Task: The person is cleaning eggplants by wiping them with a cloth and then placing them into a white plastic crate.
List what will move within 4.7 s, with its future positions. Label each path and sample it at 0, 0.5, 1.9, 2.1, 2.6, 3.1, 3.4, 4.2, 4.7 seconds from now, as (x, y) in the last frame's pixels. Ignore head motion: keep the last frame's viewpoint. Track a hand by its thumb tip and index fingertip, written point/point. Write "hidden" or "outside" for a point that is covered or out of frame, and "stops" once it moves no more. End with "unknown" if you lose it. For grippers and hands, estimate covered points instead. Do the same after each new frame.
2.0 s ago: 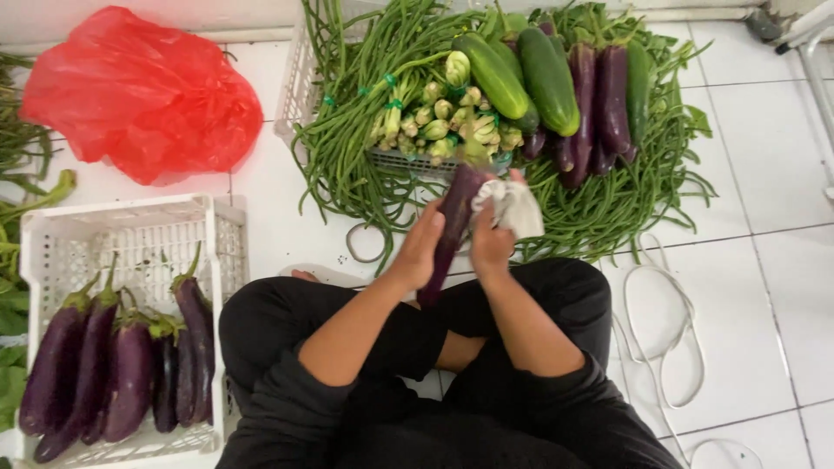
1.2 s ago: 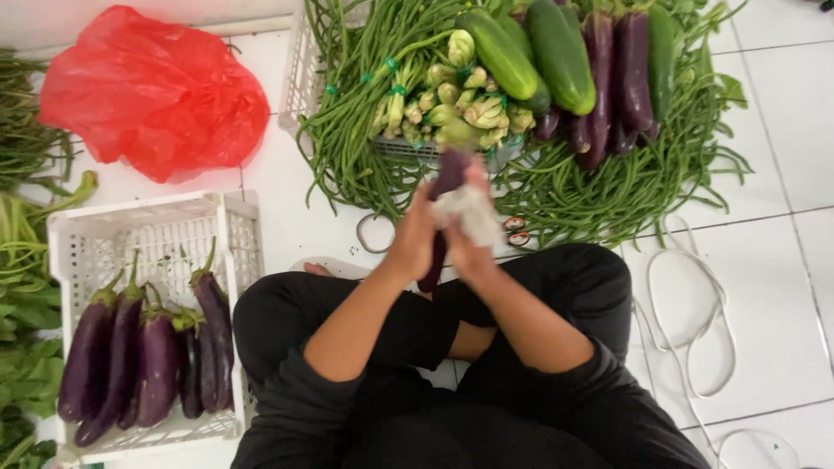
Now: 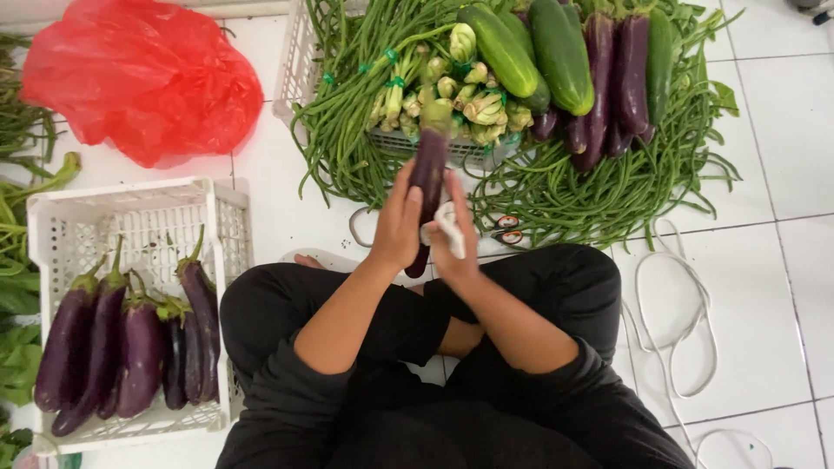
long purple eggplant: (427, 182) (424, 180) (413, 197) (406, 188) (426, 249) (617, 353) (639, 410) (493, 281) (447, 216)
white cloth: (447, 228) (440, 231) (503, 193) (478, 208) (490, 281) (695, 440) outside (585, 349) (537, 252)
left hand: (418, 188)/(424, 157) (418, 190)/(418, 160) (439, 204)/(423, 174) (425, 206)/(403, 171) (449, 290)/(437, 236) (480, 341)/(491, 300) (443, 283)/(433, 243) (375, 337)/(360, 317) (407, 327)/(396, 273)
right hand: (427, 222)/(458, 176) (416, 219)/(430, 185) (513, 170)/(493, 175) (450, 196)/(445, 194) (448, 299)/(456, 257) (636, 372)/(701, 401) (694, 434)/outside (552, 320)/(571, 309) (501, 240)/(518, 222)

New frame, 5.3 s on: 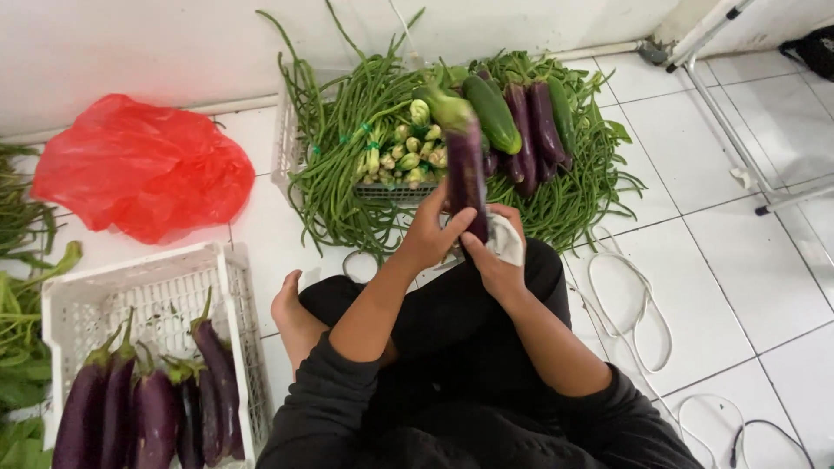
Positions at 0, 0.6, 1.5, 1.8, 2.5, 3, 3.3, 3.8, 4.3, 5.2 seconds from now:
long purple eggplant: (465, 167) (371, 193) (384, 194) (380, 189) (375, 195) (366, 185) (400, 204) (407, 201) (326, 174) (399, 186)
white cloth: (503, 241) (417, 170) (397, 180) (395, 188) (381, 195) (373, 209) (409, 177) (424, 161) (368, 212) (400, 195)
left hand: (470, 211)/(473, 187) (361, 203)/(370, 175) (384, 200)/(382, 180) (373, 192)/(383, 176) (365, 207)/(363, 187) (363, 198)/(360, 172) (390, 201)/(395, 186) (399, 200)/(407, 178) (326, 186)/(326, 170) (389, 197)/(391, 167)
right hand: (460, 236)/(478, 213) (426, 146)/(427, 133) (391, 186)/(411, 147) (385, 203)/(402, 169) (380, 197)/(395, 185) (369, 212)/(386, 199) (401, 185)/(420, 171) (418, 165)/(436, 162) (366, 211)/(375, 204) (399, 193)/(408, 186)

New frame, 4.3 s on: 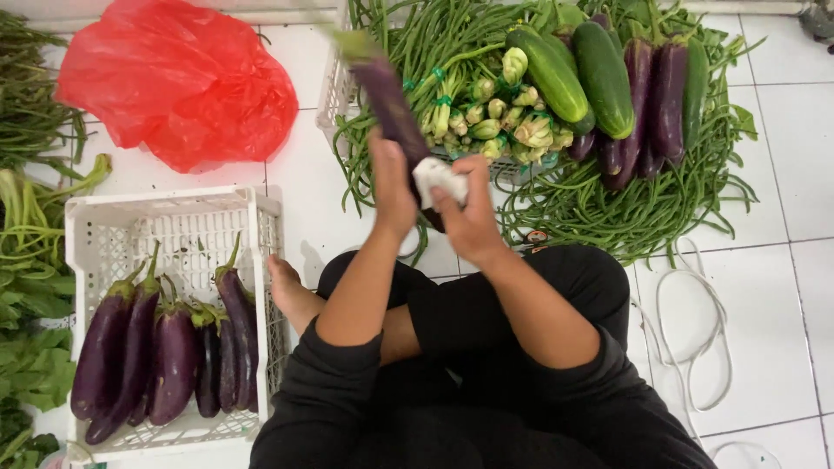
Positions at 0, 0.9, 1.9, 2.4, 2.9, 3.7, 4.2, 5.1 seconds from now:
long purple eggplant: (399, 125) (485, 158) (502, 168) (454, 143) (426, 128) (398, 123) (478, 157) (438, 133)
white cloth: (440, 182) (484, 170) (550, 127) (468, 165) (440, 182) (421, 189) (514, 145) (443, 190)
left hand: (397, 142)/(397, 116) (472, 173)/(480, 131) (488, 180)/(493, 132) (442, 161)/(438, 112) (415, 152)/(417, 99) (384, 146)/(375, 97) (471, 183)/(467, 128) (420, 150)/(428, 109)
right hand: (439, 182)/(451, 173) (482, 166)/(496, 161) (533, 140)/(557, 133) (461, 176)/(475, 167) (442, 210)/(442, 192) (419, 208)/(425, 199) (507, 158)/(519, 149) (442, 202)/(447, 197)

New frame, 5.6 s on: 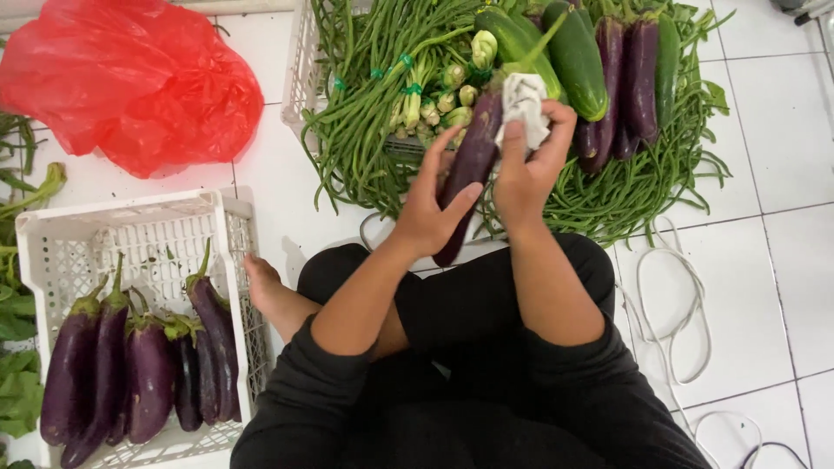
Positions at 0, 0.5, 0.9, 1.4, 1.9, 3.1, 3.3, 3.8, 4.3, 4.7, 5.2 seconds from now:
long purple eggplant: (474, 159) (371, 115) (467, 165) (331, 126) (405, 139) (438, 175) (440, 174) (435, 168) (435, 168) (428, 167) (422, 170)
white cloth: (524, 109) (391, 186) (492, 120) (425, 179) (517, 135) (551, 178) (557, 144) (540, 131) (531, 131) (545, 152) (546, 153)
left hand: (480, 188)/(458, 128) (367, 134)/(353, 105) (453, 167)/(456, 144) (335, 154)/(320, 119) (430, 152)/(387, 116) (455, 180)/(447, 153) (463, 188)/(450, 161) (457, 183)/(443, 155) (467, 182)/(453, 152) (443, 171)/(433, 143) (447, 181)/(436, 148)
right hand: (509, 125)/(527, 115) (389, 204)/(389, 192) (497, 136)/(505, 126) (422, 187)/(430, 149) (527, 130)/(514, 107) (541, 164)/(560, 167) (560, 141)/(538, 145) (552, 128)/(525, 127) (547, 126)/(530, 120) (556, 158)/(544, 131) (545, 152)/(523, 142)

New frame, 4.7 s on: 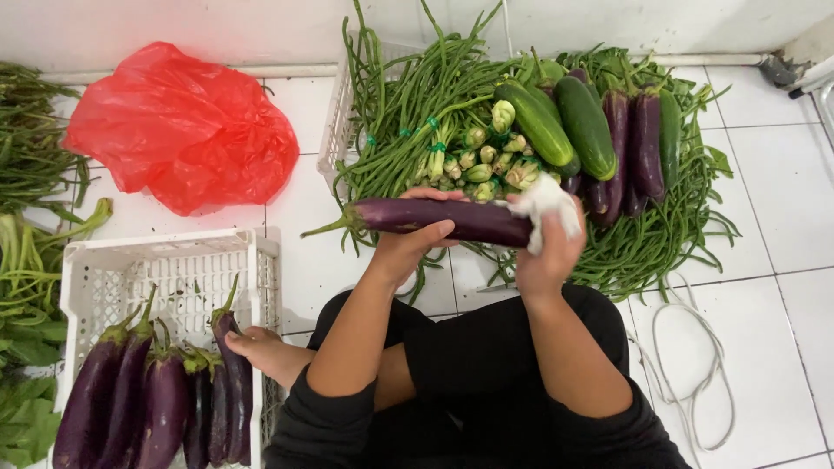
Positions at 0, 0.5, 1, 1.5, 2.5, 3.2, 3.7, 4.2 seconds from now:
long purple eggplant: (440, 220) (435, 223) (436, 229) (392, 186) (474, 230) (481, 227) (361, 198) (466, 224)
white cloth: (547, 208) (548, 209) (553, 210) (465, 227) (491, 208) (514, 195) (410, 256) (498, 200)
left hand: (455, 224)/(445, 198) (458, 233)/(448, 203) (460, 239)/(450, 208) (416, 203)/(396, 160) (466, 227)/(455, 196) (477, 227)/(476, 193) (328, 187)/(355, 157) (473, 228)/(464, 183)
right hand: (557, 214)/(546, 190) (547, 208)/(526, 199) (536, 209)/(529, 193) (469, 229)/(459, 188) (485, 218)/(514, 159) (508, 214)/(519, 189) (409, 262)/(411, 207) (492, 213)/(519, 160)

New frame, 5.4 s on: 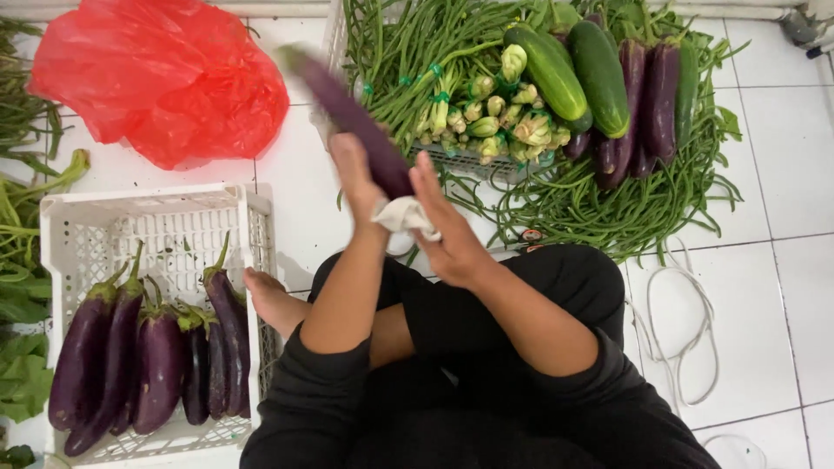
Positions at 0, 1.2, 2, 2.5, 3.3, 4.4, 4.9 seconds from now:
long purple eggplant: (358, 133) (443, 159) (491, 180) (473, 163) (473, 183) (466, 178) (450, 178)
white cloth: (405, 219) (510, 167) (622, 149) (588, 146) (572, 160) (540, 160) (525, 163)
left hand: (347, 140)/(356, 117) (464, 164)/(437, 128) (472, 193)/(481, 164) (432, 161)/(439, 141) (468, 192)/(472, 171) (471, 188)/(475, 164) (453, 181)/(457, 158)
right hand: (409, 227)/(416, 167) (552, 146)/(523, 128) (641, 157)/(607, 152) (637, 152)/(588, 124) (623, 143)/(588, 125) (569, 136)/(549, 139) (561, 143)/(537, 142)

